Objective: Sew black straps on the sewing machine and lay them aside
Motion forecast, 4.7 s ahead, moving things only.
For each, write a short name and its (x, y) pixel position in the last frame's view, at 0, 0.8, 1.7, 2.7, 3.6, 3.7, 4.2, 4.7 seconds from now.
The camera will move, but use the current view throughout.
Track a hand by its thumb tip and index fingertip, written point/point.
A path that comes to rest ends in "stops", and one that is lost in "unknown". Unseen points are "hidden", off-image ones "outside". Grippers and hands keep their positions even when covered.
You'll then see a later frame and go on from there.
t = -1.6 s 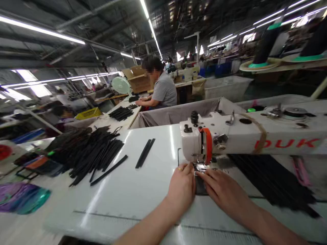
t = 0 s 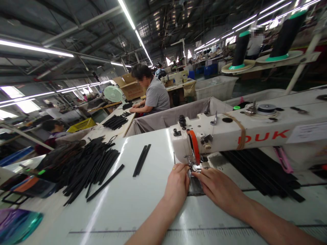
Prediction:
black strap: (190, 168) (185, 168) (198, 206) (200, 206) (197, 190) (195, 185) (191, 172) (190, 171)
left hand: (188, 173)/(194, 171) (183, 164)/(188, 164) (188, 181)/(193, 176) (190, 180)/(193, 175) (189, 180)/(194, 174) (190, 180)/(194, 175) (190, 180)/(195, 182) (191, 178)/(194, 180)
right hand: (202, 181)/(193, 176) (203, 181)/(194, 175) (199, 187)/(192, 174) (200, 186)/(192, 174) (203, 192)/(198, 193) (203, 195)/(199, 199) (201, 185)/(193, 183) (201, 183)/(192, 178)

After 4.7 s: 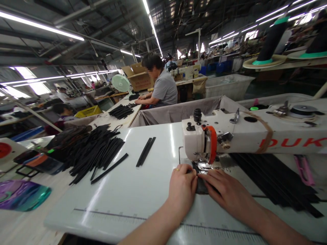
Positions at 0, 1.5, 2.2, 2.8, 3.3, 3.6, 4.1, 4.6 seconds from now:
black strap: (196, 169) (184, 163) (201, 210) (203, 214) (152, 166) (132, 150) (133, 157) (133, 157)
left hand: (196, 176)/(200, 178) (181, 151)/(182, 155) (210, 209)/(214, 212) (210, 214)/(217, 219) (157, 159)/(157, 166) (136, 152)/(132, 147) (150, 156)/(153, 153) (203, 175)/(199, 183)
right hand: (207, 182)/(198, 176) (209, 184)/(198, 179) (206, 190)/(202, 193) (206, 193)/(204, 196) (206, 179)/(207, 183) (217, 173)/(214, 174) unknown

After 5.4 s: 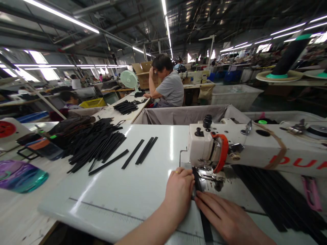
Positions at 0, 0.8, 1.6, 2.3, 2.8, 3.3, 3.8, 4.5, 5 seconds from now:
black strap: (203, 210) (201, 205) (200, 201) (198, 186) (197, 174) (197, 173) (197, 173) (199, 204) (201, 212)
left hand: (194, 179)/(197, 184) (194, 179)/(199, 180) (195, 177)/(199, 181) (194, 177)/(200, 179) (196, 177)/(200, 180) (196, 178)/(200, 177) (196, 181)/(201, 178) (189, 175)/(189, 180) (195, 189)/(199, 182)
right hand: (215, 207)/(195, 197) (212, 203)/(194, 189) (213, 201)/(194, 188) (211, 201)/(201, 204) (209, 189)/(197, 179) (210, 188)/(198, 178) (211, 189)/(198, 179) (206, 195)/(196, 186) (206, 206)/(198, 195)

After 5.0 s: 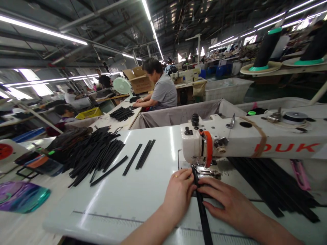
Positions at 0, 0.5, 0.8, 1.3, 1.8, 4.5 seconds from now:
black strap: (202, 208) (202, 207) (202, 207) (203, 211) (203, 210) (196, 178)
left hand: (195, 186)/(198, 179) (196, 187)/(197, 179) (196, 186)/(198, 180) (196, 186)/(199, 176) (197, 186)/(199, 177) (198, 187)/(199, 187)

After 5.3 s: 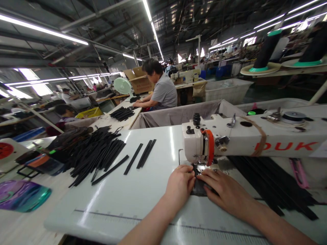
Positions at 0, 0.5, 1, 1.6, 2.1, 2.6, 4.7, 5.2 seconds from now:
black strap: (196, 172) (196, 171) (180, 160) (198, 195) (200, 199) (202, 202) (193, 192) (123, 164)
left hand: (195, 177)/(199, 179) (191, 178)/(197, 180) (187, 154)/(184, 159) (194, 193)/(202, 187) (194, 198)/(204, 191) (194, 198)/(200, 191) (184, 175)/(189, 181) (145, 154)/(145, 149)
right hand: (207, 185)/(197, 177) (206, 185)/(197, 179) (204, 185)/(197, 182) (207, 230)/(203, 225) (214, 240)/(204, 229) outside/(204, 233) (198, 206)/(192, 212) (240, 166)/(240, 164)

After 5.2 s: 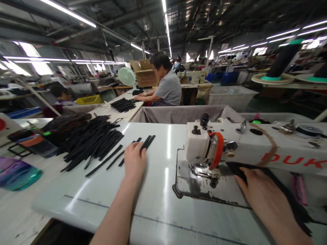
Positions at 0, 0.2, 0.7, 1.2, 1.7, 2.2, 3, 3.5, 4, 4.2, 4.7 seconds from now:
black strap: (239, 173) (230, 182) (199, 212) (196, 207) (196, 209) (197, 209) (197, 206) (199, 203) (196, 189) (195, 182) (194, 173)
left hand: (144, 149)/(145, 143) (180, 166)/(183, 166) (193, 180)/(192, 176) (192, 178)/(194, 180) (192, 178)/(195, 179) (192, 178)/(194, 181) (192, 178)/(195, 178) (193, 174)/(195, 180) (191, 176)/(195, 180) (191, 177)/(196, 178) (193, 178)/(196, 179)

